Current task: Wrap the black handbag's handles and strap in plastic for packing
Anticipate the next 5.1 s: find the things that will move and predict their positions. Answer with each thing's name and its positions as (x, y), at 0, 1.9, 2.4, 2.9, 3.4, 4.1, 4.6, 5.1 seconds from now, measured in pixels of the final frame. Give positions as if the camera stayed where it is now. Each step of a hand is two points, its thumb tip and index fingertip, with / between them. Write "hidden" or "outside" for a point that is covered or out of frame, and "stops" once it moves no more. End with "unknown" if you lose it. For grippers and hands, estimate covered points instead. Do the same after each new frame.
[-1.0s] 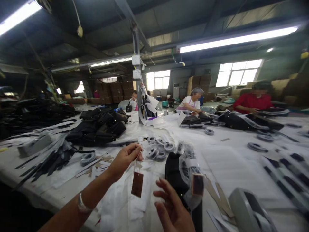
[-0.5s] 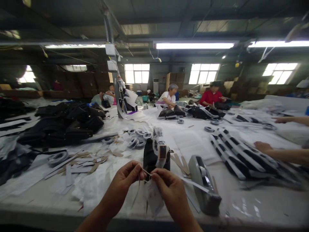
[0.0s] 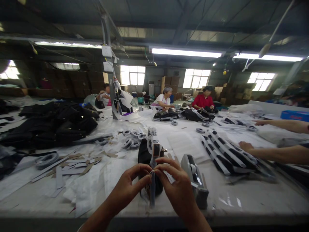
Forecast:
brown hang tag with string: (152, 188) (165, 173) (162, 171) (163, 174) (158, 173) (156, 168) (155, 169) (146, 176)
right hand: (158, 170)/(155, 171) (158, 164)/(157, 159) (161, 173)/(161, 165) (161, 179)/(158, 169) (162, 175)/(155, 169) (156, 169)/(152, 168) (152, 173)/(148, 168) (156, 169)/(153, 170)

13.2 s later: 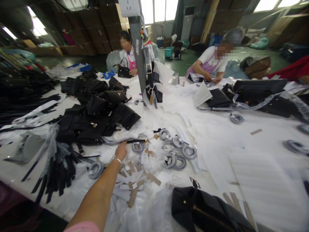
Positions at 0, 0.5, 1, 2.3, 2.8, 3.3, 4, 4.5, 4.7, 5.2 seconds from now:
black strap in clear plastic sleeve: (121, 142) (121, 142) (130, 165) outside outside outside outside outside outside outside
left hand: (129, 146)/(128, 142) (126, 144)/(125, 143) (140, 159)/(141, 158) outside outside outside outside outside outside outside

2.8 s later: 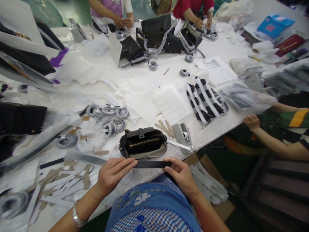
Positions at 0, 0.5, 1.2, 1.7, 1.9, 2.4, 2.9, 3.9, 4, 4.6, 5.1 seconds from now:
black strap in clear plastic sleeve: (106, 162) (108, 155) (109, 153) (123, 151) (129, 150) (135, 150) (133, 149) (131, 150) stops
left hand: (126, 168)/(136, 162) (139, 167)/(145, 160) (159, 142)/(159, 145) (161, 141)/(158, 145) (163, 140)/(160, 143) (166, 140)/(164, 144) (163, 139)/(162, 145) (163, 141)/(163, 138) (163, 142)/(163, 136) (169, 144)/(168, 140) (167, 143)/(166, 140)
right hand: (165, 168)/(164, 161) (162, 162)/(161, 163) (165, 141)/(161, 135) (165, 143)/(163, 138) (166, 142)/(164, 137) (167, 142)/(164, 138) (166, 142)/(163, 137) (166, 142)/(163, 136) (166, 143)/(163, 137) (168, 140)/(167, 142) (169, 139)/(167, 139)

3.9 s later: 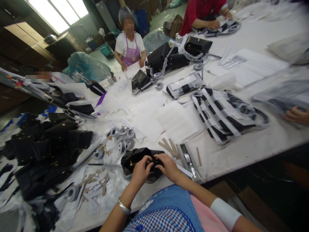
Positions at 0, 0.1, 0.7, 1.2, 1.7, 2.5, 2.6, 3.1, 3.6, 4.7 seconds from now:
black strap in clear plastic sleeve: (120, 169) (119, 170) (119, 171) (118, 171) (117, 170) (125, 175) (125, 175) (126, 175) stops
left hand: (152, 163)/(153, 160) (152, 165)/(154, 159) (159, 168)/(158, 163) (156, 167)/(156, 163) (158, 169)/(156, 164) (155, 168)/(155, 164) (155, 168)/(155, 164) (156, 168)/(155, 164) (155, 167)/(153, 164) (154, 170)/(150, 170)
right hand: (158, 165)/(154, 158) (159, 165)/(154, 159) (157, 163)/(158, 165) (159, 162)/(158, 162) (158, 164)/(157, 166) (173, 157)/(170, 157) (171, 157)/(167, 154) (163, 163)/(163, 162) (161, 164)/(160, 162) (158, 170)/(158, 169)

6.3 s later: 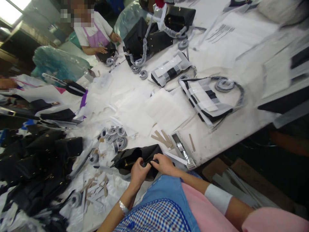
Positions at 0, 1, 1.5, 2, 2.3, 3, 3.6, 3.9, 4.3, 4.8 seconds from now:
black handbag with gold zipper and buckles: (137, 160) (139, 162) (145, 155) (146, 160) stops
black strap in clear plastic sleeve: (124, 176) (124, 175) (114, 177) (103, 182) (36, 210) (36, 220) outside outside outside (41, 217)
left hand: (149, 163)/(146, 165) (150, 161)/(148, 158) (112, 179)/(115, 179) (85, 176)/(83, 173) outside/(8, 206) outside unknown
right hand: (153, 162)/(153, 162) (154, 160)/(155, 159) (126, 178)/(128, 172) (109, 186)/(116, 184) (64, 214)/(80, 210) (132, 183)/(133, 176) outside (100, 231)/(101, 222) outside (95, 222)/(97, 202)

